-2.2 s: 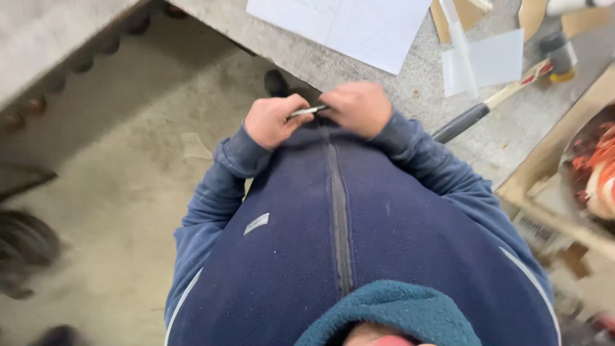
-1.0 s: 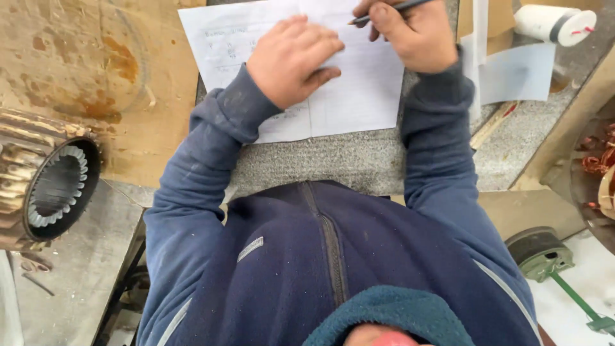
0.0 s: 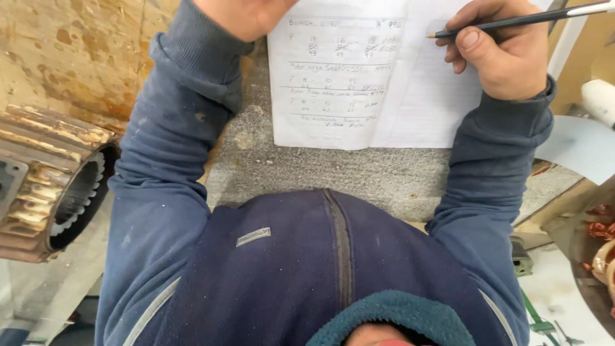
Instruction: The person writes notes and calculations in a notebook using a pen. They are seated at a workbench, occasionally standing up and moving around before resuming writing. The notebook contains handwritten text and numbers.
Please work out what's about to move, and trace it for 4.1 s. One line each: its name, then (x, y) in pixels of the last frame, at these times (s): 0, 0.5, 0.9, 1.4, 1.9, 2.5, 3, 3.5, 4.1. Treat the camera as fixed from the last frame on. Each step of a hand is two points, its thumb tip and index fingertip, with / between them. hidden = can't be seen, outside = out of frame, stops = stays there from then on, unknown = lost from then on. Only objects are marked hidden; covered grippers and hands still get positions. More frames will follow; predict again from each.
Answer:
black pen with white cap: (529, 19) (569, 16) (533, 45) (529, 49) (536, 20) outside outside (556, 15) (580, 23)
left hand: (327, 36)/(325, 2) (432, 91)/(436, 75) (422, 84)/(438, 71) (423, 87)/(439, 69) (430, 96)/(450, 65) (419, 87)/(442, 56) outside (437, 17)/outside (430, 13)/outside
right hand: (463, 31)/(455, 22) (460, 14)/(496, 6) (454, 5)/(474, 14) (455, 8)/(478, 19) outside/(491, 2) outside outside outside outside

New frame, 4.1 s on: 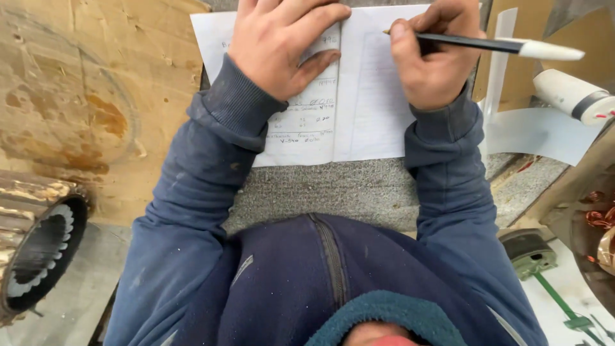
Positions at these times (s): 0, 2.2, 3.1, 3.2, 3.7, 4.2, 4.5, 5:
black pen with white cap: (480, 43) (471, 60) (450, 64) stops
left hand: (344, 51)/(344, 10) (351, 91)/(339, 60) (339, 75)/(347, 62) (338, 76)/(347, 62) (348, 88)/(343, 65) (346, 84)/(335, 68) stops
right hand: (400, 18)/(423, 23) (396, 23)/(418, 33) (381, 30)/(405, 38) stops

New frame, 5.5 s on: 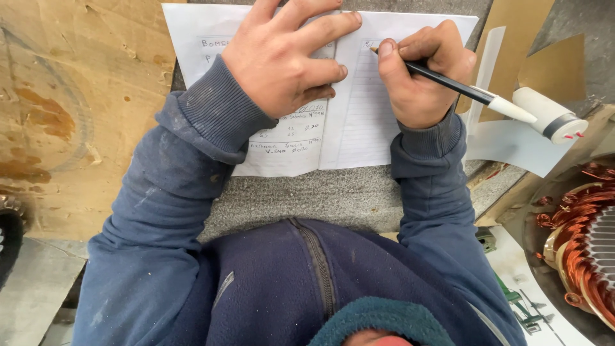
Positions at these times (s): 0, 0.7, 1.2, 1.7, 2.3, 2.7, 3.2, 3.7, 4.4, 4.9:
black pen with white cap: (452, 85) (464, 83) (459, 82) (470, 89) (464, 89) (468, 88) (471, 88) (474, 88) (479, 87) (488, 89)
right hand: (388, 40)/(409, 56) (400, 37)/(419, 52) (395, 39)/(416, 54) (407, 44)/(428, 60) (401, 41)/(424, 57) (404, 41)/(425, 56) (406, 42)/(426, 57) (411, 39)/(429, 56) (417, 37)/(434, 55) (422, 42)/(443, 56)

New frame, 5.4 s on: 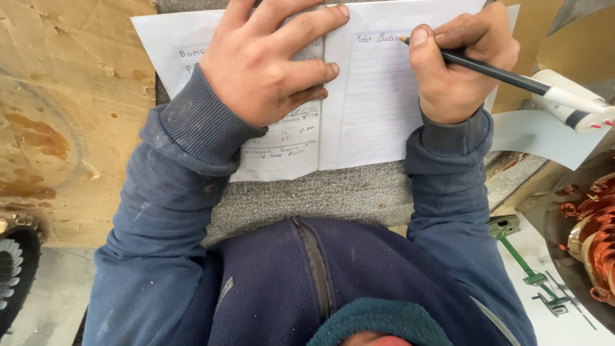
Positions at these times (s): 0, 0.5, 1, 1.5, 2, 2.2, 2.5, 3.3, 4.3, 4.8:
black pen with white cap: (500, 75) (507, 75) (484, 70) (510, 84) (494, 77) (486, 74) (478, 70) (558, 30) (499, 53) (501, 60)
left hand: (335, 89)/(325, 76) (335, 90)/(327, 76) (341, 93)/(326, 74) (333, 95)/(325, 75) (303, 132)/(340, 94) (303, 150)/(339, 99) (369, 181)/(388, 165) (390, 167)/(402, 161) (403, 132)/(412, 122) (402, 131)/(410, 121)
right hand: (421, 26)/(444, 42) (424, 27)/(445, 44) (412, 20)/(429, 43) (442, 35)/(455, 52) unknown

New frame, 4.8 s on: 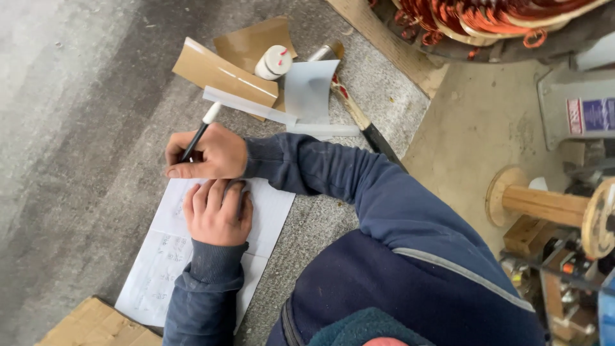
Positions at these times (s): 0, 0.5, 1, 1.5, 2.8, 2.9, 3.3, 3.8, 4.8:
black pen with white cap: (197, 138) (212, 136) (219, 145) (225, 159) (210, 150) (212, 148) (209, 149) (206, 147) (223, 147)
left hand: (245, 192)/(238, 186) (224, 202)/(228, 192) (224, 200)/(231, 199) (223, 200)/(232, 198) (242, 193)/(237, 188) (243, 192)/(238, 187) (242, 192)/(238, 187) (242, 190)/(237, 185) (220, 197)/(228, 193)
right hand: (166, 170)/(167, 166) (172, 169)/(186, 161) (178, 171)/(188, 161) (184, 179)/(199, 174) (177, 169)/(187, 165) (177, 168)/(186, 165) (178, 171)/(187, 164) (169, 170)/(171, 162) (180, 169)/(195, 166)

